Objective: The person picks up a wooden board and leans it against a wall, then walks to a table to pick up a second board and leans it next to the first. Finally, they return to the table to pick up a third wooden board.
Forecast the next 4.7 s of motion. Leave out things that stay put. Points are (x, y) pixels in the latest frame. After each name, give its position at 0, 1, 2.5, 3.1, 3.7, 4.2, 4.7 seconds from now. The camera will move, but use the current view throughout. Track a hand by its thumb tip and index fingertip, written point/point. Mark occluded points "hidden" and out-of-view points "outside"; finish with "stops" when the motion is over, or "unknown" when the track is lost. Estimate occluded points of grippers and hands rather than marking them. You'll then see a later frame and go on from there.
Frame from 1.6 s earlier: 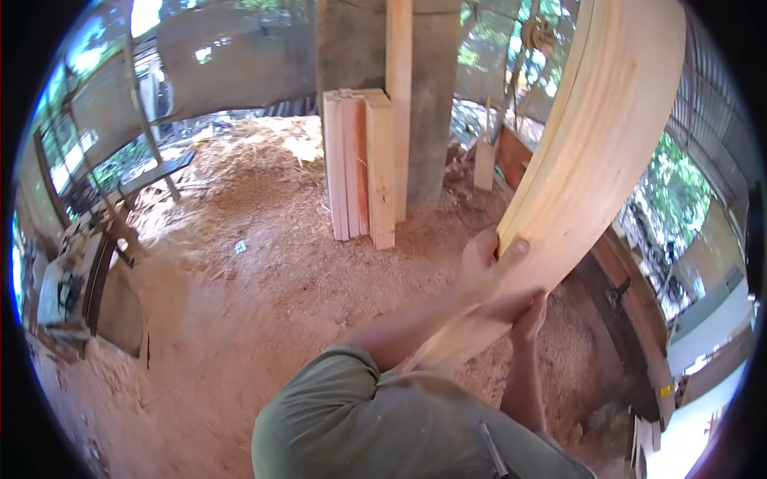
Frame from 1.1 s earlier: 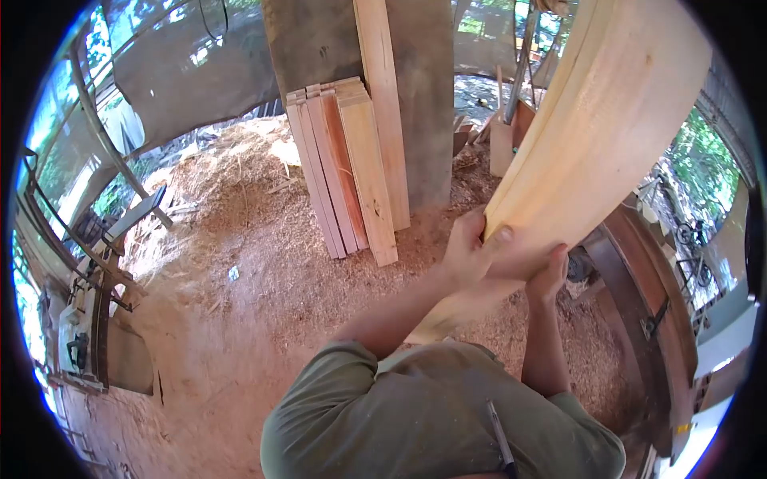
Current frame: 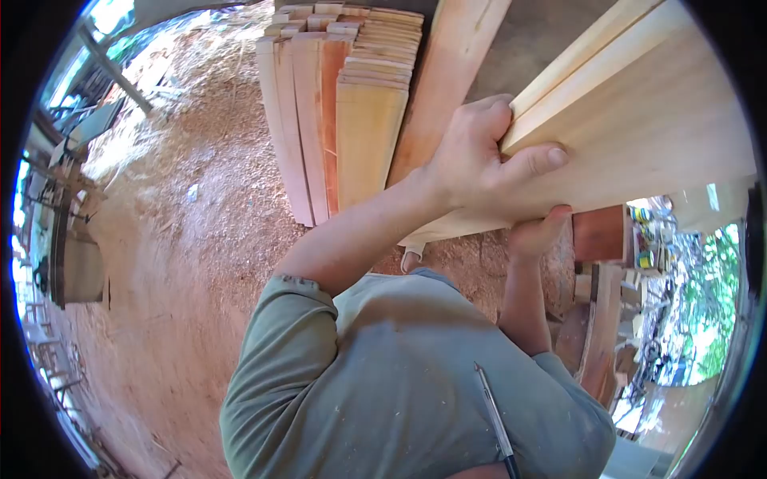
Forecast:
bundle of long pale wooden boards: (599, 144) (575, 96) (501, 10) outside outside (432, 37) (443, 52)
left hand: (558, 165)/(522, 141) (548, 81)/(502, 79) (480, 11)/(473, 17) outside outside (434, 7)/(429, 21) (415, 232)/(409, 230)
right hand: (569, 211)/(560, 175) (574, 133)/(558, 106) (518, 64)/(500, 59) (486, 33)/(486, 38) (484, 18)/(492, 12) (475, 40)/(486, 34) (450, 187)/(445, 176)

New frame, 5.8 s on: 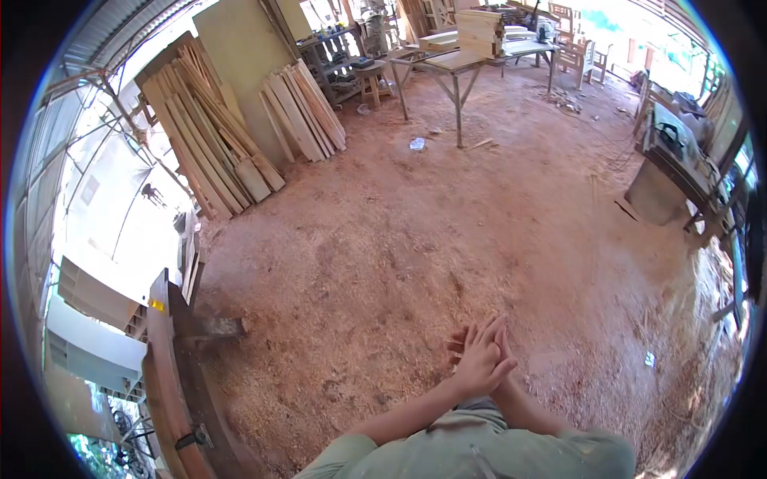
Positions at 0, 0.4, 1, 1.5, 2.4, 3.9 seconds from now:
left hand: (511, 361)/(496, 355) (400, 221)/(412, 219) (336, 96)/(345, 85) (355, 63)/(366, 60) (374, 39)/(380, 42) (419, 41)/(418, 46)
right hand: (504, 328)/(478, 324) (405, 195)/(387, 177) (386, 101)/(371, 105) (369, 61)/(356, 63) (392, 52)/(388, 55) (430, 50)/(432, 53)

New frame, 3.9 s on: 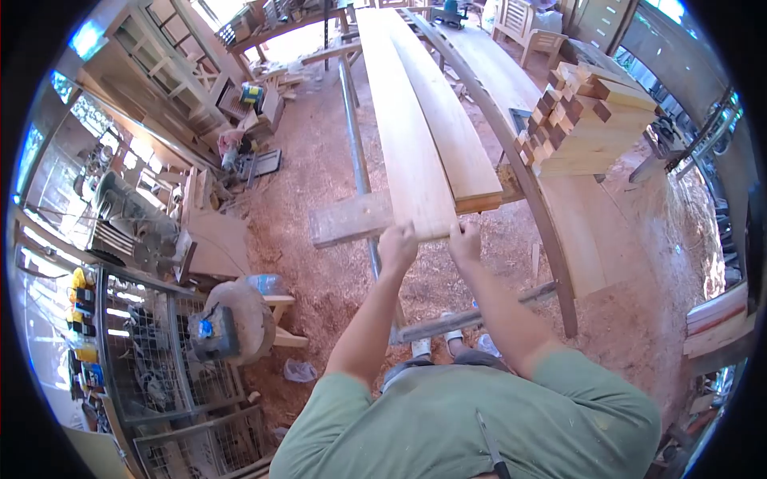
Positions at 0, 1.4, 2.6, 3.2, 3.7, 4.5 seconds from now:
long pale wooden board: (401, 120) (472, 309) (485, 319) (623, 354) (721, 305) hidden
left hand: (409, 220)/(406, 233) (454, 340)/(457, 341) (438, 259)/(460, 261) (611, 357)/(617, 342) (709, 324)/(709, 320) unknown
right hand: (453, 221)/(457, 225) (507, 436)/(514, 421) (520, 424)/(524, 415) (623, 400)/(614, 404) (683, 388)/(676, 388) unknown

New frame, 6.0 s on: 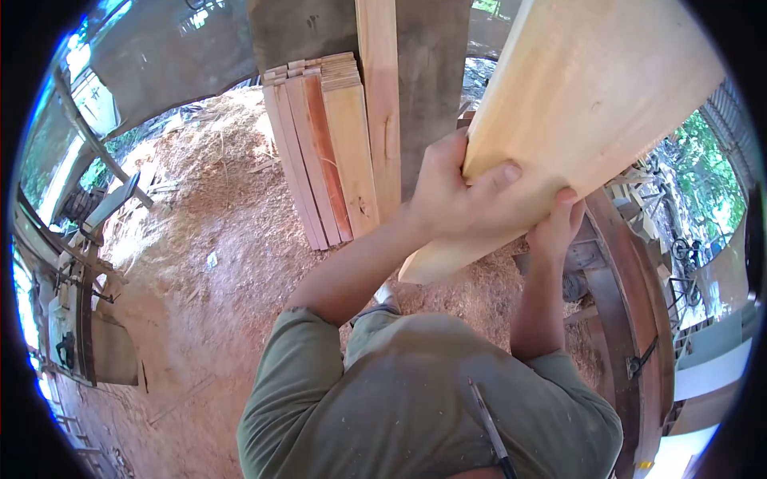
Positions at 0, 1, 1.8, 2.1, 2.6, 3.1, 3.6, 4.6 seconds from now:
long pale wooden board: (563, 126) (400, 21) outside outside (394, 4) (386, 21) (392, 18) (384, 84)
left hand: (514, 169)/(500, 146) (405, 84)/(394, 77) (367, 50)/(363, 55) (364, 51)/(360, 62) (360, 55)/(355, 63) (354, 57)/(355, 65) (363, 50)/(363, 59) (354, 283)/(368, 279)
right hand: (569, 194)/(562, 161) (427, 85)/(428, 82) (388, 57)/(392, 52) (384, 61)/(397, 53) (383, 52)/(393, 49) (384, 50)/(394, 48) (386, 52)/(394, 46) (350, 237)/(364, 245)

